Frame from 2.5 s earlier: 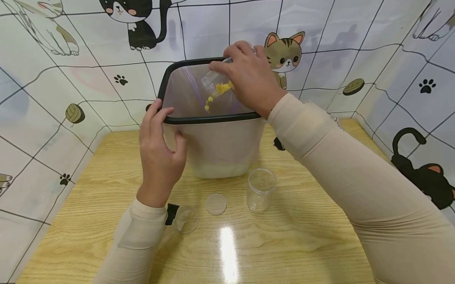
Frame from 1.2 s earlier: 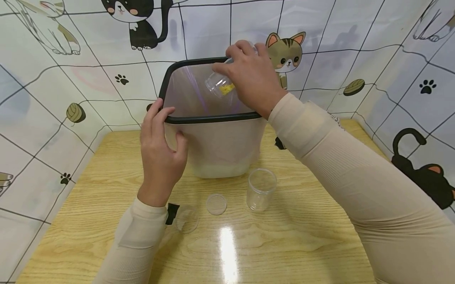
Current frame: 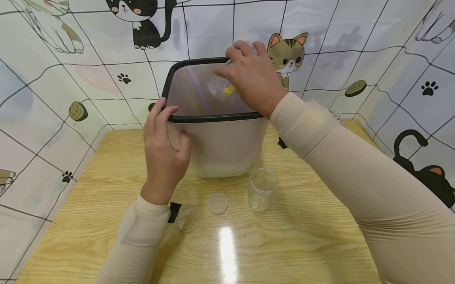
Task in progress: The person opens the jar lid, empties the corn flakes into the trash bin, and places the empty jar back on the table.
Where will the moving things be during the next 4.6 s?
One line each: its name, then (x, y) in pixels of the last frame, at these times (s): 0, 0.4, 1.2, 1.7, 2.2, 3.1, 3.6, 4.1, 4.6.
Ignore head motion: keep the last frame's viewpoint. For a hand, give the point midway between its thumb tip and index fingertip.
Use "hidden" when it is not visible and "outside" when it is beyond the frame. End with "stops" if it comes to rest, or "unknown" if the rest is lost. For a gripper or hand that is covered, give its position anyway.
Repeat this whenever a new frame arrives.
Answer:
tall clear plastic jar: (226, 79) (227, 78) (226, 78) (228, 73) (242, 68) (253, 71) stops
right hand: (230, 72) (230, 73) (228, 77) (230, 71) (245, 65) (260, 70) stops

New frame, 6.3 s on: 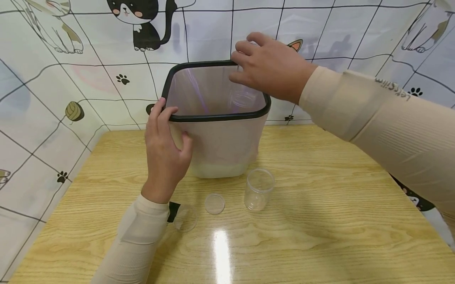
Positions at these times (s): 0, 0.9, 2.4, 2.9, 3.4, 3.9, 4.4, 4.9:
tall clear plastic jar: (247, 82) (251, 81) (259, 80) (264, 79) (271, 78) (285, 90) (296, 121) (291, 146)
right hand: (258, 73) (262, 73) (270, 74) (275, 77) (279, 79) (289, 92) (296, 121) (290, 147)

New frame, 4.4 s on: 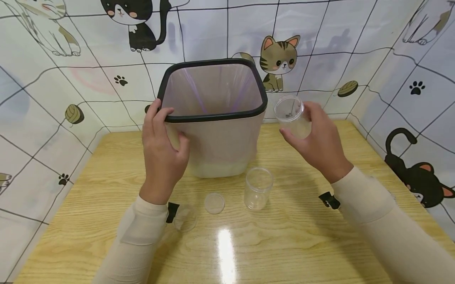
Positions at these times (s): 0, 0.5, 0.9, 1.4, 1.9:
tall clear plastic jar: (293, 118) (289, 144) (283, 155) (279, 159) (278, 163)
right hand: (293, 118) (288, 146) (281, 157) (278, 160) (277, 165)

